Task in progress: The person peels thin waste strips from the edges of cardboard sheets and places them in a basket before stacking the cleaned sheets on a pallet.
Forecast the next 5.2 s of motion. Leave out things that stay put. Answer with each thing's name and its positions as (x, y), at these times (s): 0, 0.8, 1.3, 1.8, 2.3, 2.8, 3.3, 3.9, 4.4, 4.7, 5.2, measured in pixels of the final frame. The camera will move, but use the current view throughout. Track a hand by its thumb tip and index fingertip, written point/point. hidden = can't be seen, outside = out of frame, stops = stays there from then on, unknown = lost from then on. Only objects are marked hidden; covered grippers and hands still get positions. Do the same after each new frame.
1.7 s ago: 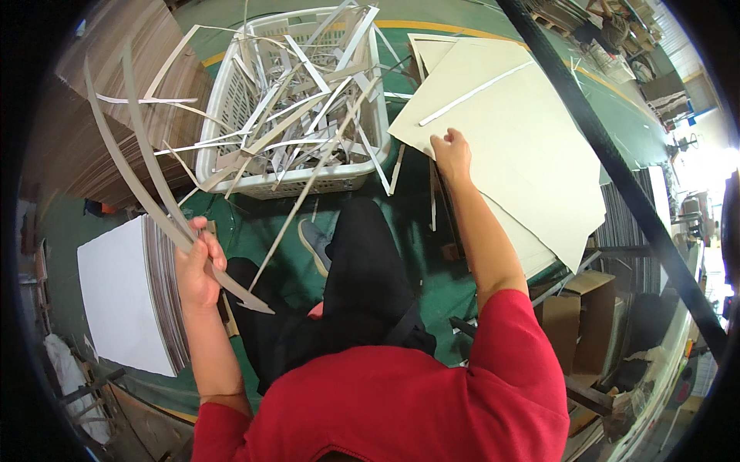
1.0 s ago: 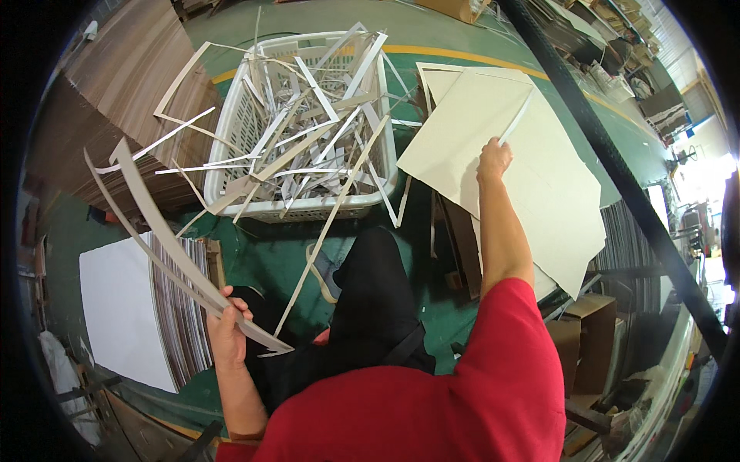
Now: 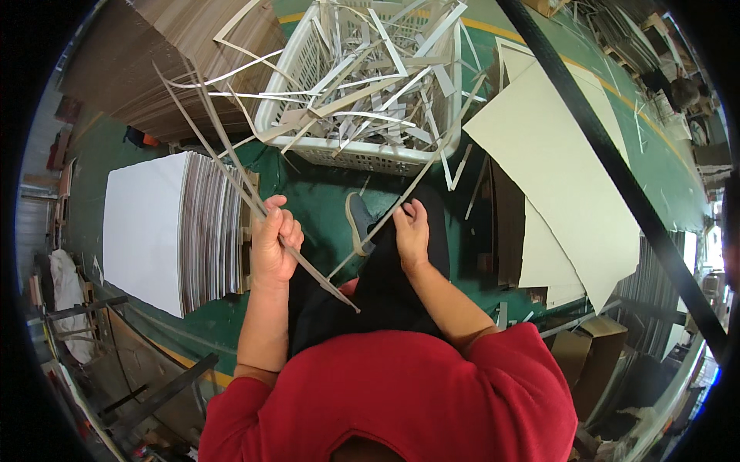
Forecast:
bundle of cardboard waste strips: (245, 191) (254, 141) (167, 62) (361, 46) (372, 62) (372, 62) (372, 62) hidden hidden hidden hidden
thin white cardboard strip: (249, 196) (263, 149) (192, 68) hidden hidden hidden hidden hidden hidden hidden hidden
cream and white cardboard sheet: (561, 167) (561, 167) (561, 167) (561, 167) (561, 167) (561, 167) (561, 167) (570, 166) (514, 161) (539, 147) (512, 61)
left hand: (277, 210)/(283, 200) (306, 194)/(294, 184) (212, 47)/(197, 44) (360, 65)/(339, 51) (419, 106)/(410, 94) (327, 90)/(319, 87) (364, 119)/(358, 98) (353, 226)/(353, 215) (399, 220)/(400, 180) (399, 216)/(421, 183) (291, 116)/(302, 96)
right hand: (398, 206)/(409, 195) (359, 197)/(364, 171) (404, 198)/(403, 196) (420, 195)/(421, 194) (427, 197)/(427, 198) (424, 198)/(424, 200) (432, 184)/(435, 183) (497, 175)/(493, 168) (441, 237)/(435, 245) (432, 201)/(437, 204) (441, 144)/(432, 145)

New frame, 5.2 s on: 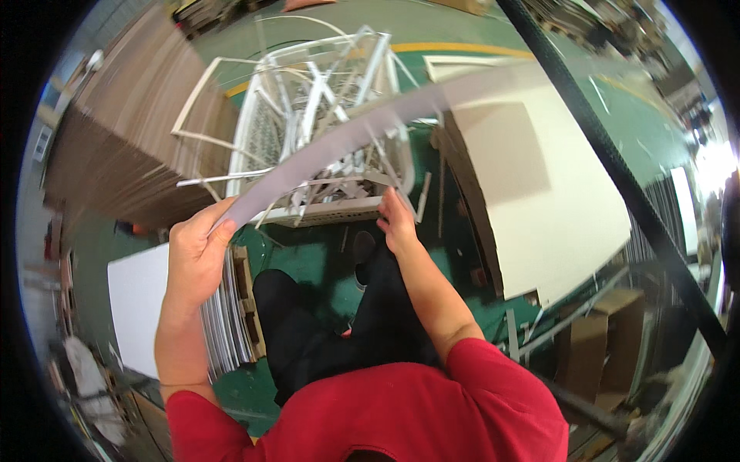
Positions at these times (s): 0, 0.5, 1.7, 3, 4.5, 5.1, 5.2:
cream and white cardboard sheet: (364, 129) (382, 137) (133, 345) (159, 314) (151, 323) stops
left hand: (232, 219)/(237, 197) (153, 310)/(161, 282) (174, 398)/(176, 390) (193, 383)/(192, 389) (197, 379)/(196, 393) (209, 371)/(188, 382) (207, 371)/(189, 383)
right hand: (391, 188)/(387, 189) (374, 179)/(362, 173) (178, 229)/(186, 207) (264, 273)/(268, 269) (177, 239)/(185, 234) (181, 265)/(170, 253) (188, 275)/(174, 264)

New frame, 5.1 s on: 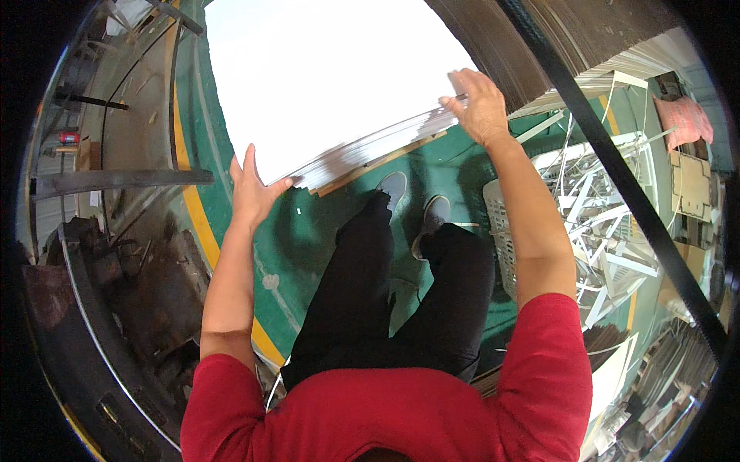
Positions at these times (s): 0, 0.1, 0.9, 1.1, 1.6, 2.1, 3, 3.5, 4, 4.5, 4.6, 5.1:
cream and white cardboard sheet: (330, 69) (332, 71) (343, 76) (343, 75) (353, 63) stops
cream and white cardboard sheet: (610, 375) (610, 375) (610, 375) (610, 375) (610, 375) (610, 375) (554, 451) (550, 461) (561, 443) (580, 448) (587, 448) (601, 449)
left hand: (290, 182)/(247, 145) (289, 178)/(247, 147) (285, 171)/(246, 143) (283, 171)/(245, 143) (274, 158)/(245, 134) (277, 139)/(245, 124) (445, 299)/(447, 289) (485, 324)/(481, 313) (524, 372)/(523, 369) (565, 363)/(566, 351) (574, 388)/(578, 370) outside
right hand: (449, 96)/(460, 72) (436, 110)/(444, 80) (435, 104)/(440, 77) (435, 104)/(441, 76) (398, 203)/(400, 188) (489, 349)/(494, 345) (475, 427)/(476, 422) (485, 398)/(486, 383) (463, 404)/(461, 396) (483, 423)/(501, 421) (496, 417)/(514, 417) (538, 399)/(549, 396)

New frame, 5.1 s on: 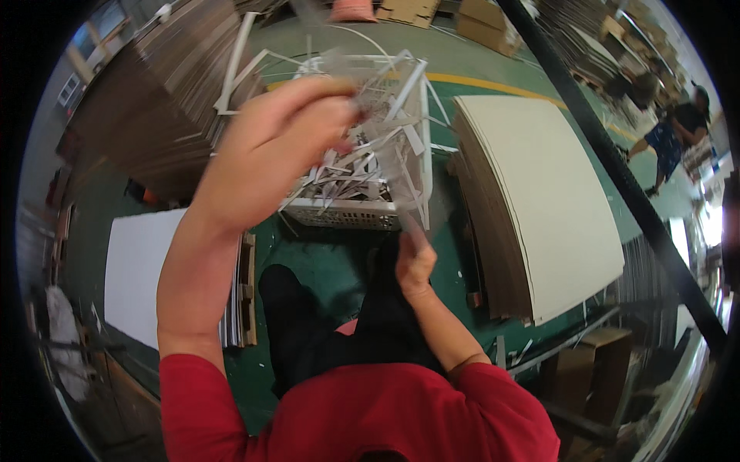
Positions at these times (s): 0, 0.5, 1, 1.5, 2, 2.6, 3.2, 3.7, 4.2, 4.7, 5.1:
cream and white cardboard sheet: (382, 144) (428, 179) (423, 193) (384, 176) (299, 239) (181, 285) (172, 313) (147, 299) (139, 289) (137, 264) (138, 253)
left hand: (341, 113)/(357, 107) (386, 250)/(387, 243) (373, 220)/(381, 213) (385, 296)/(391, 277) (324, 350)/(326, 344) (192, 352)/(188, 340) (229, 384)/(224, 377) (222, 338)/(195, 330) (215, 310)/(198, 295) (187, 287)/(182, 273) (191, 282)/(184, 269)
right hand: (405, 230)/(412, 215) (492, 239)/(488, 233) (482, 262)/(481, 248) (515, 258)/(504, 250) (472, 155)/(484, 142) (286, 171)/(289, 154) (252, 219)/(252, 209) (217, 239)/(216, 233) (248, 250)/(249, 245) (303, 270)/(300, 266) (295, 305)/(291, 302)

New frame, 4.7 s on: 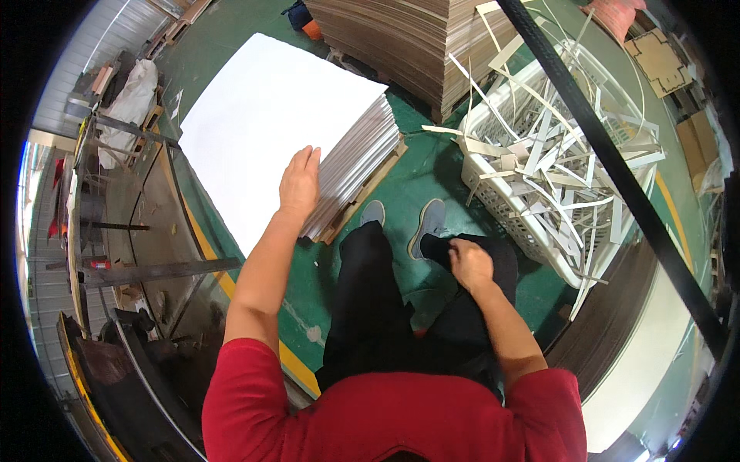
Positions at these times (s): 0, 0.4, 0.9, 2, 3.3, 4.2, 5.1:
cream and white cardboard sheet: (272, 129) (282, 109) (282, 108) (236, 154) (272, 144) (272, 144) (258, 142)
left hand: (313, 170)/(317, 151) (319, 166)/(320, 146) (314, 165)/(314, 145) (253, 234)/(248, 234) (250, 221)/(239, 229) (446, 256)/(452, 240) (269, 221)/(257, 202)
right hand: (452, 252)/(452, 243) (409, 264)/(407, 256) (418, 278)/(417, 271) (381, 92)/(392, 88) (445, 236)/(449, 221) (547, 417)/(547, 421) (553, 426)/(550, 429)

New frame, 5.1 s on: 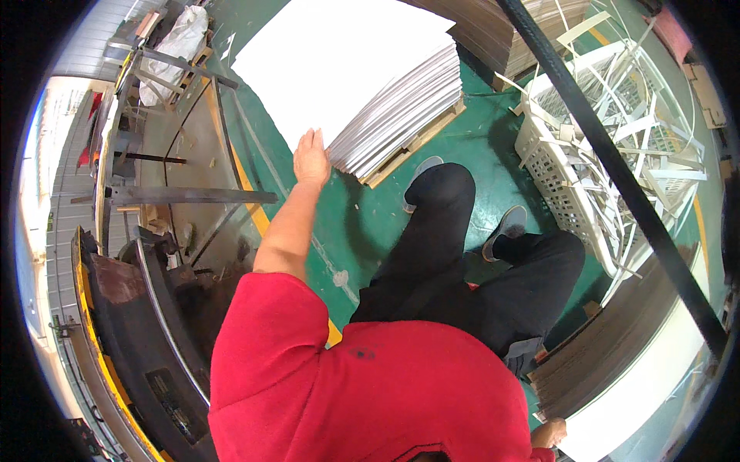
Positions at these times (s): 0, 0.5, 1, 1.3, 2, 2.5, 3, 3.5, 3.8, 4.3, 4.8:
left hand: (326, 151)/(317, 130) (323, 154)/(314, 135) (324, 142)/(319, 124) (314, 139)/(305, 125) (302, 130)/(282, 142) (304, 134)/(283, 144) (304, 133)/(283, 144) (302, 134)/(284, 146) (301, 134)/(284, 147) (308, 126)/(292, 131) (485, 299)/(497, 290)
right hand: (558, 423)/(554, 425) (559, 424)/(554, 428) (559, 427)/(556, 431) (556, 427)/(553, 429) (473, 108)/(471, 85) (434, 37)/(453, 39) (438, 36)/(452, 40) (428, 42)/(447, 37) (452, 117)/(461, 94) (614, 296)/(632, 288) (622, 358)/(643, 350)

